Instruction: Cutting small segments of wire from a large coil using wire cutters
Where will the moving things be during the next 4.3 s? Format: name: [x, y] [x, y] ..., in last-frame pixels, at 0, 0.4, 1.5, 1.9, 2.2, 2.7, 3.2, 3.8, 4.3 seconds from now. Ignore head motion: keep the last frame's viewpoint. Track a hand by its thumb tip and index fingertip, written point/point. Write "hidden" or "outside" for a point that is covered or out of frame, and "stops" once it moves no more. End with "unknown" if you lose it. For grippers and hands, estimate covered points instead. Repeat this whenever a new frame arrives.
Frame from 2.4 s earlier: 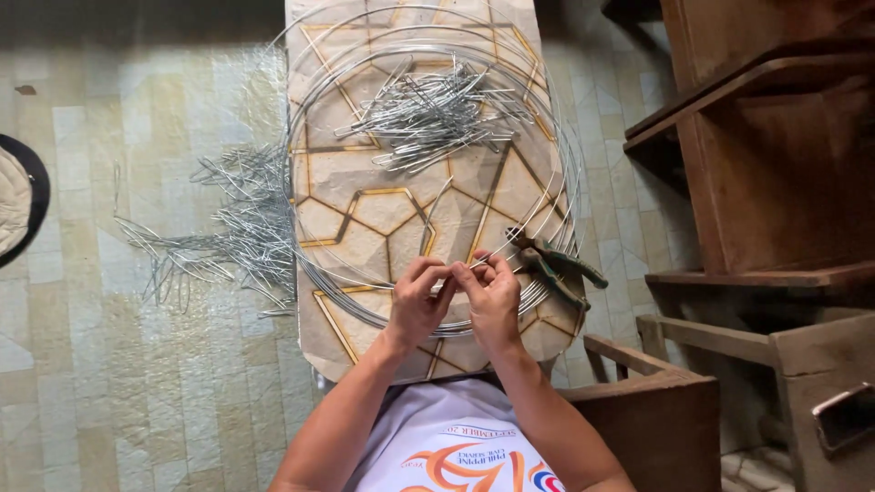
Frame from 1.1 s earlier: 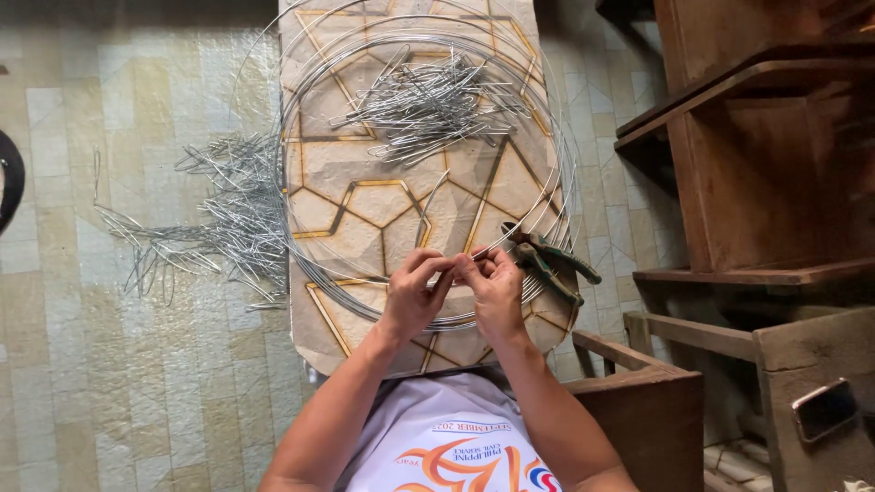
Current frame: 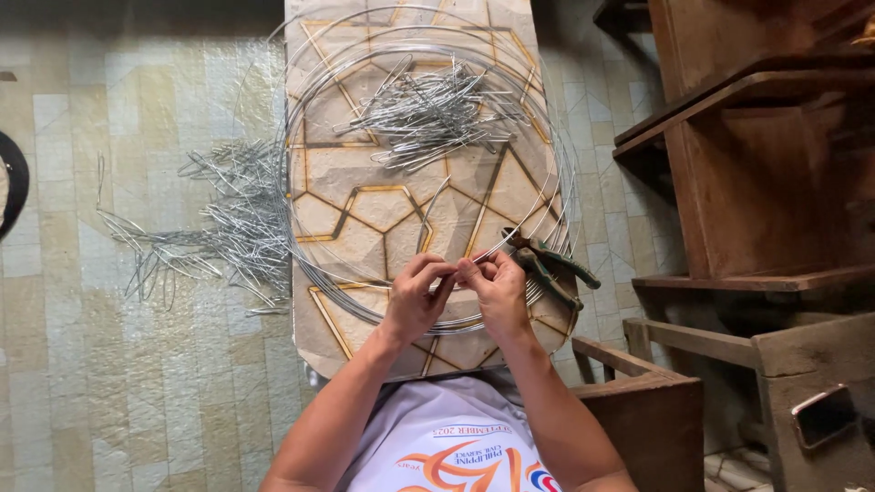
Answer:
left hand: [455, 273]/[458, 271] [452, 270]/[456, 268] [457, 271]/[460, 269] [455, 269]/[454, 265] [453, 269]/[457, 269] [459, 274]/[459, 268] [456, 277]/[462, 275] [460, 280]/[460, 282] [453, 288]/[446, 293]
right hand: [461, 258]/[471, 258] [463, 255]/[469, 254] [498, 235]/[497, 241] [501, 232]/[499, 240] [458, 261]/[468, 260] [465, 257]/[469, 257] [464, 261]/[467, 263] [475, 259]/[477, 262] [474, 261]/[475, 265]

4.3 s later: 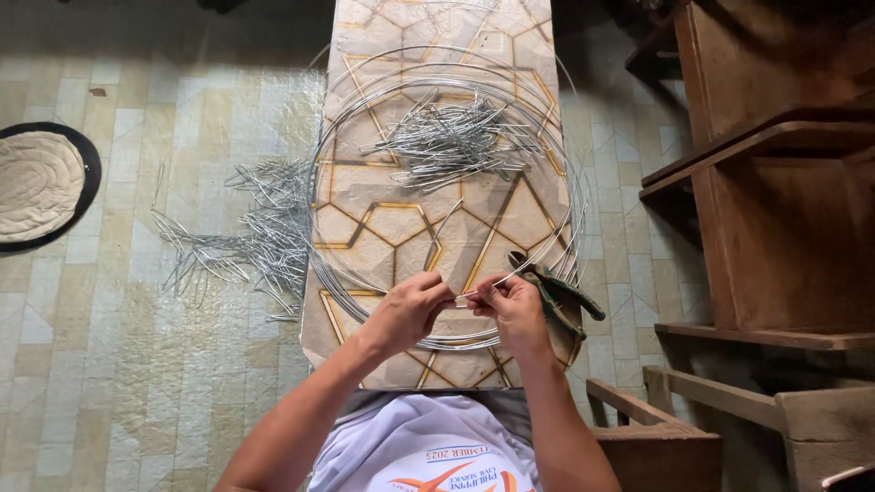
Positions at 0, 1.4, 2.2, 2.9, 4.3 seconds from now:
left hand: [454, 302]/[446, 306] [446, 293]/[451, 290] [445, 306]/[446, 310] [436, 304]/[435, 310] [445, 297]/[443, 301]
right hand: [480, 281]/[481, 285] [478, 283]/[479, 280] [478, 293]/[467, 298] [479, 295]/[467, 305] [459, 297]/[459, 283]

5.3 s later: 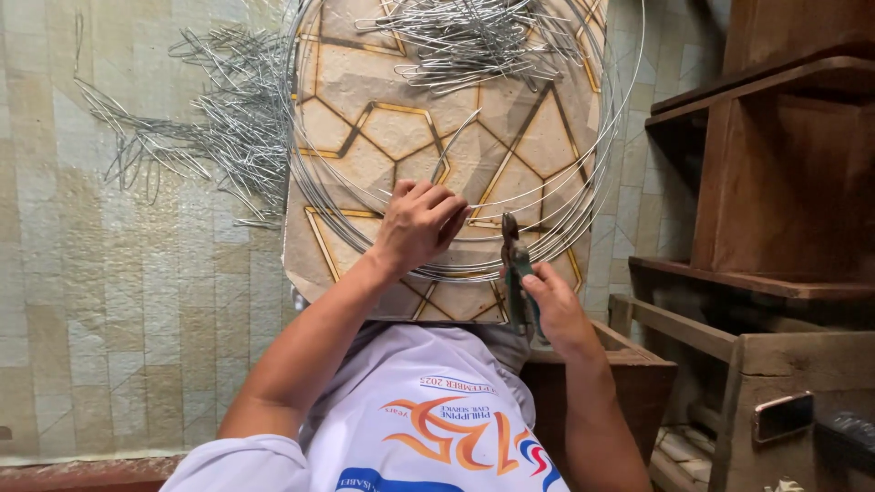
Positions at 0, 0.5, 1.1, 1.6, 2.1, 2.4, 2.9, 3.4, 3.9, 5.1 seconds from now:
green-handled wire cutters: [517, 267] [515, 258] [509, 255] [510, 249] [523, 263] [525, 268] [522, 277] [517, 271] [526, 276] [522, 282]
short silver wire piece: hidden hidden hidden hidden hidden [447, 232] [497, 234] [491, 225] [503, 225] [490, 241]
left hand: [464, 208]/[464, 208] [465, 208]/[465, 210] [463, 207]/[464, 209] [463, 205]/[463, 208] [476, 229]/[478, 229] [482, 238]/[484, 238] [508, 239]/[513, 222] [514, 222]/[512, 225] [501, 230]/[541, 220] [484, 250]/[538, 234]
right hand: [527, 279]/[516, 281] [522, 269]/[517, 273] [518, 269]/[512, 269] [502, 265]/[512, 242] [493, 283]/[515, 276] [491, 286]/[512, 279] [487, 289]/[508, 288] [490, 289]/[509, 290] [511, 300]/[519, 288] [505, 306]/[518, 306]

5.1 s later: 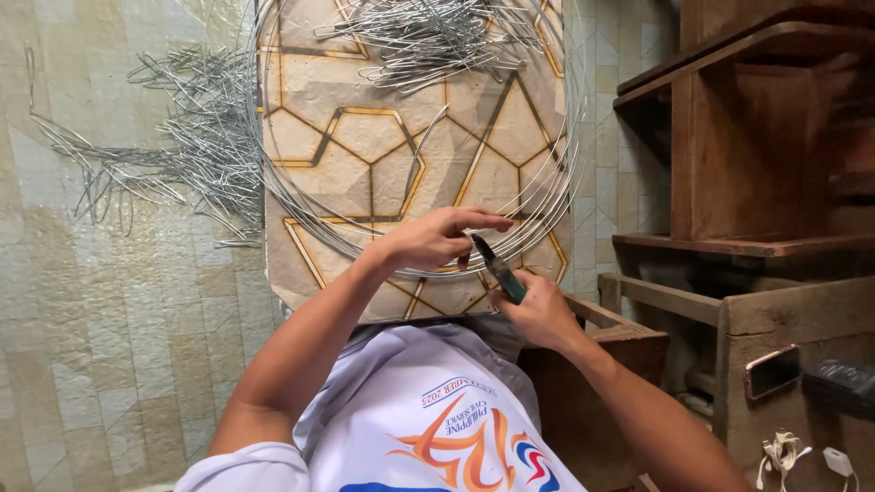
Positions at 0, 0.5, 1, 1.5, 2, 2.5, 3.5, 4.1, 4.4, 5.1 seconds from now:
green-handled wire cutters: [502, 273] [496, 268] [497, 268] [494, 262] [495, 276] [493, 272] [554, 248] [543, 230] stops
short silver wire piece: [465, 236] [460, 235] [458, 237] [452, 245] [452, 254] [455, 237] [461, 253] [450, 98] hidden hidden
left hand: [461, 245]/[511, 224] [460, 244]/[510, 221] [456, 245]/[505, 223] [455, 244]/[504, 221] [455, 248]/[503, 225] [457, 249]/[504, 221] [460, 264]/[505, 244] [479, 130]/[509, 127] [469, 114]/[487, 99] [480, 274]/[476, 237]
right hand: [489, 298]/[502, 297] [482, 302]/[505, 295] [484, 301]/[504, 297] [482, 296]/[502, 298] [483, 297]/[503, 301] [486, 295]/[506, 300] [515, 259]/[555, 224] [522, 223]/[522, 206] [519, 224]/[521, 207] [529, 251]/[537, 231]

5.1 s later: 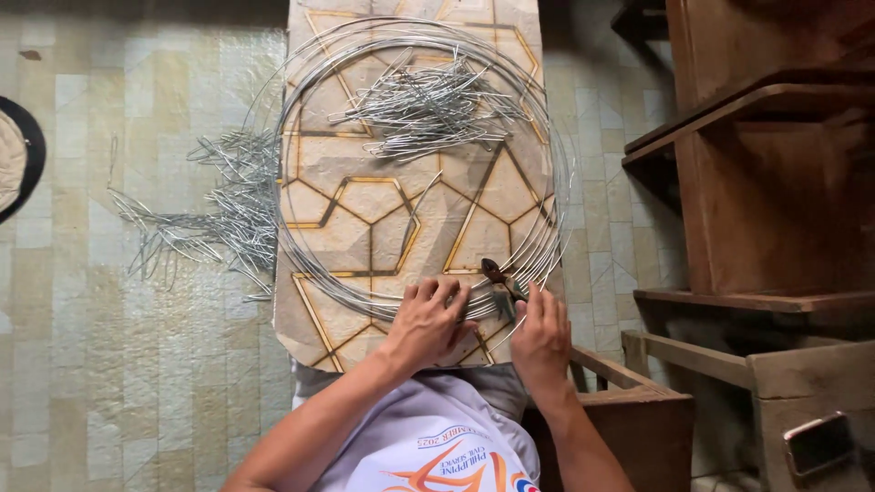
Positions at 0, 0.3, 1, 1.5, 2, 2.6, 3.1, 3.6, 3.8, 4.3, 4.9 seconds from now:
large coil of silver wire: [420, 169] [419, 173] [420, 167] [434, 160] [440, 167] [443, 169] [432, 160] stops
short curved wire segment: [422, 194] [422, 194] [422, 194] [422, 194] [413, 206] [401, 222] [414, 216] [429, 227] [426, 232] stops
left hand: [472, 323]/[468, 287] [479, 317]/[474, 305] [426, 312]/[424, 316] [386, 290]/[391, 296] [453, 189]/[442, 176] [395, 207]/[389, 205] [386, 201]/[389, 192] [395, 212]/[396, 199] [397, 216]/[398, 203] [400, 220]/[400, 205] [401, 225]/[402, 206]
right hand: [520, 301]/[528, 283] [500, 308]/[521, 283] [502, 278]/[519, 255] [498, 274]/[521, 257] [499, 272]/[519, 254] [501, 272]/[515, 247] [469, 247]/[480, 235] [465, 238]/[475, 232] [460, 234]/[470, 227] [448, 233]/[459, 232] [457, 232]/[464, 230]

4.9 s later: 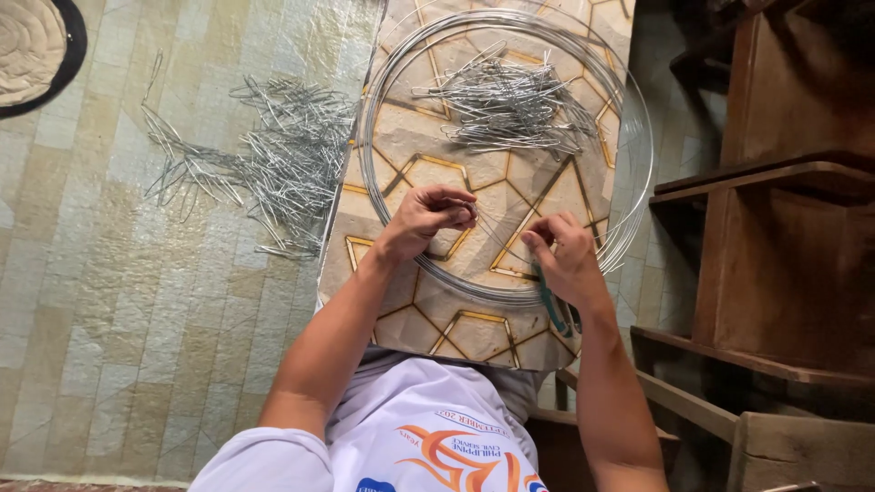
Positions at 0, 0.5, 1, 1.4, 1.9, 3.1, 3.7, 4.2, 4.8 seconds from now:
short curved wire segment: [494, 232] [490, 230] [486, 225] [486, 223] [489, 223] [495, 225] [487, 225] [474, 234] [490, 248]
left hand: [467, 215]/[472, 196] [463, 216]/[468, 199] [464, 213]/[468, 197] [460, 205]/[466, 196] [454, 198]/[458, 190] [459, 208]/[463, 198] [451, 201]/[452, 194] [440, 214]/[441, 206] [489, 247]/[490, 230]
right hand: [523, 234]/[530, 234] [517, 233]/[523, 235] [509, 231]/[515, 232] [510, 230]/[513, 230] [517, 245]/[515, 237] [532, 235]/[529, 233] [521, 242]/[520, 232] [512, 251]/[511, 250] [503, 252]/[504, 253]

